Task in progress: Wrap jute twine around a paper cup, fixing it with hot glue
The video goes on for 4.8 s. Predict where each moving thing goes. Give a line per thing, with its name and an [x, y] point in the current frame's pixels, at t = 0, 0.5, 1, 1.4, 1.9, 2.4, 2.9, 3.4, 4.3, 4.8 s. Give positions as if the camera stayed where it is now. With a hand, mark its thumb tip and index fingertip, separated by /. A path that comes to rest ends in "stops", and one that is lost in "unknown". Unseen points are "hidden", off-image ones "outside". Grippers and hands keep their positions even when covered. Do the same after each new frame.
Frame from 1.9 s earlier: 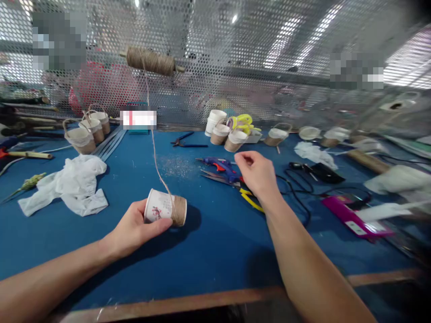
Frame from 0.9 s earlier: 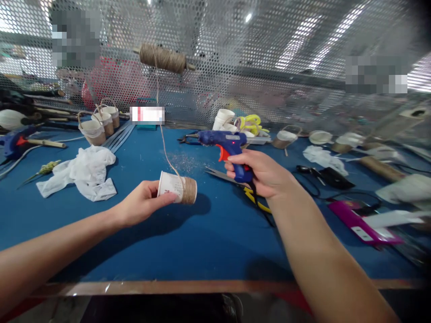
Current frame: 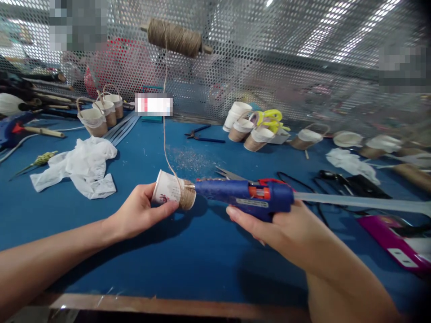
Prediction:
blue hot glue gun: [249, 196] [243, 199] [240, 202] [238, 204] [238, 206] [237, 207] [237, 197] [237, 195] [237, 198] [238, 199]
left hand: [179, 203]/[182, 198] [180, 206]/[181, 201] [179, 209]/[183, 205] [178, 208]/[181, 206] [178, 207]/[181, 206] [177, 206]/[181, 205] [177, 208]/[179, 206] stops
right hand: [229, 209]/[251, 229] [239, 213]/[223, 215] unknown

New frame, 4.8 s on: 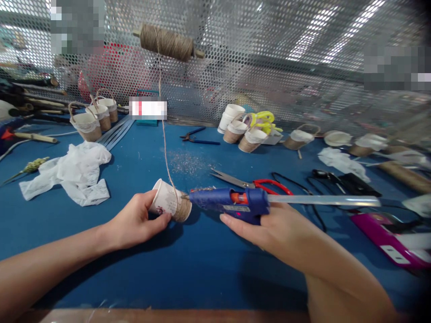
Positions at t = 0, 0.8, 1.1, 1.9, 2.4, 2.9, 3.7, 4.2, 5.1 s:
blue hot glue gun: [232, 202] [233, 204] [234, 207] [232, 208] [228, 213] [229, 209] [228, 195] stops
right hand: [245, 213]/[221, 218] [261, 216]/[226, 220] [261, 219]/[226, 224] [247, 219]/[223, 223] [242, 221]/[221, 227] [249, 217]/[221, 223] [220, 208]/[248, 234] [216, 205]/[247, 231] [220, 209]/[240, 231]

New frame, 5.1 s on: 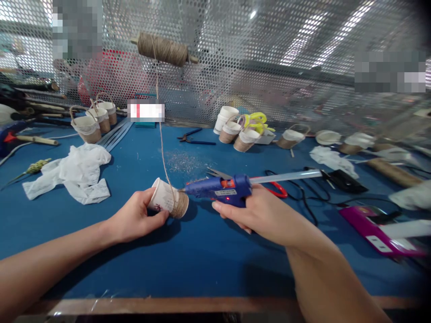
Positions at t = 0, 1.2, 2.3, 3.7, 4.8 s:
blue hot glue gun: [222, 189] [237, 156] [225, 165] stops
jute twine strand: [162, 153] [162, 153] [183, 145] [183, 148] [178, 150]
left hand: [168, 212]/[173, 208] [170, 205]/[172, 203] [170, 199]/[178, 203] [169, 203]/[178, 209] [167, 206]/[172, 214]
right hand: [215, 203]/[234, 223] [230, 159]/[229, 160] [182, 181]/[182, 181] [182, 180]/[188, 185] [177, 185]/[181, 189]

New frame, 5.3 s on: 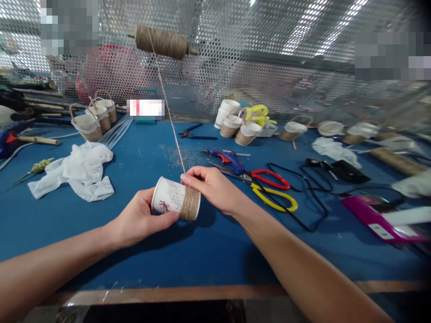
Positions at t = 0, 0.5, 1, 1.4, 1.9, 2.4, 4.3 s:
twine-wrapped paper cup: [176, 199] [175, 190] [168, 187] [173, 198] [175, 203] [183, 225] [169, 190]
blue hot glue gun: [229, 159] [229, 159] [229, 159] [229, 159] [229, 159] [229, 159] [226, 192]
jute twine strand: [178, 145] [167, 145] [167, 145] [168, 141] [169, 140] [170, 161] [160, 144]
spool of jute twine: [162, 42] [162, 42] [162, 42] [162, 42] [164, 33] [160, 45] [160, 45]
left hand: [180, 215]/[180, 205] [175, 208]/[184, 199] [174, 193]/[174, 189] [180, 205]/[179, 204] [182, 209]/[180, 209] [188, 235]/[186, 236] [171, 183]/[177, 192]
right hand: [180, 176]/[183, 185] [190, 189]/[180, 177] [178, 199]/[175, 176] [168, 140]/[168, 154] [174, 147]/[163, 148] [188, 198]/[178, 204] [214, 206]/[213, 203]

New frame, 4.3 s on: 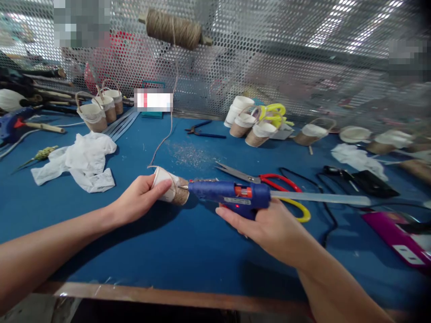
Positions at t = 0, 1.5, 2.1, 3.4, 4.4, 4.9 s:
blue hot glue gun: [233, 195] [234, 197] [234, 196] [233, 207] [233, 189] [236, 198]
left hand: [173, 180]/[179, 190] [174, 182]/[175, 198] [174, 186]/[174, 201] [174, 184]/[178, 198] [172, 190]/[171, 203] [173, 189]/[170, 205]
right hand: [218, 208]/[217, 205] [240, 211]/[213, 206] [241, 211]/[213, 208] [226, 220]/[220, 216] [220, 202]/[221, 209] [223, 207]/[222, 206]

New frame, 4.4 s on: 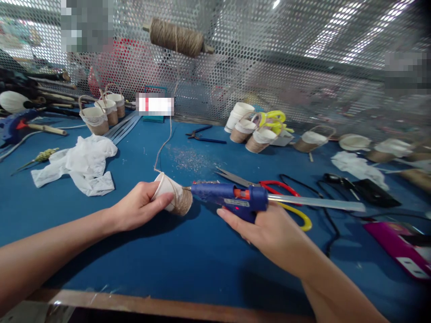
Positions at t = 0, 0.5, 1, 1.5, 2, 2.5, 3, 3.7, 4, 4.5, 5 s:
blue hot glue gun: [233, 197] [236, 206] [232, 194] [230, 190] [235, 196] [237, 201] [236, 204] [234, 207] [232, 211] [232, 194] [245, 157]
left hand: [172, 196]/[170, 208] [172, 194]/[169, 210] [172, 196]/[170, 210] [171, 195]/[169, 210] [171, 194]/[170, 208] [172, 192]/[172, 205] [172, 193]/[171, 206] [172, 190]/[175, 202] [173, 190]/[178, 201] [173, 193]/[166, 209] [172, 197]/[172, 203]
right hand: [219, 209]/[220, 216] [223, 214]/[221, 213] [219, 206]/[242, 235] [218, 204]/[247, 231] [220, 210]/[248, 240] [221, 214]/[242, 237] [219, 215]/[234, 231] [221, 221]/[217, 214] [221, 225]/[216, 223] [217, 206]/[238, 227] [235, 162]/[236, 168]

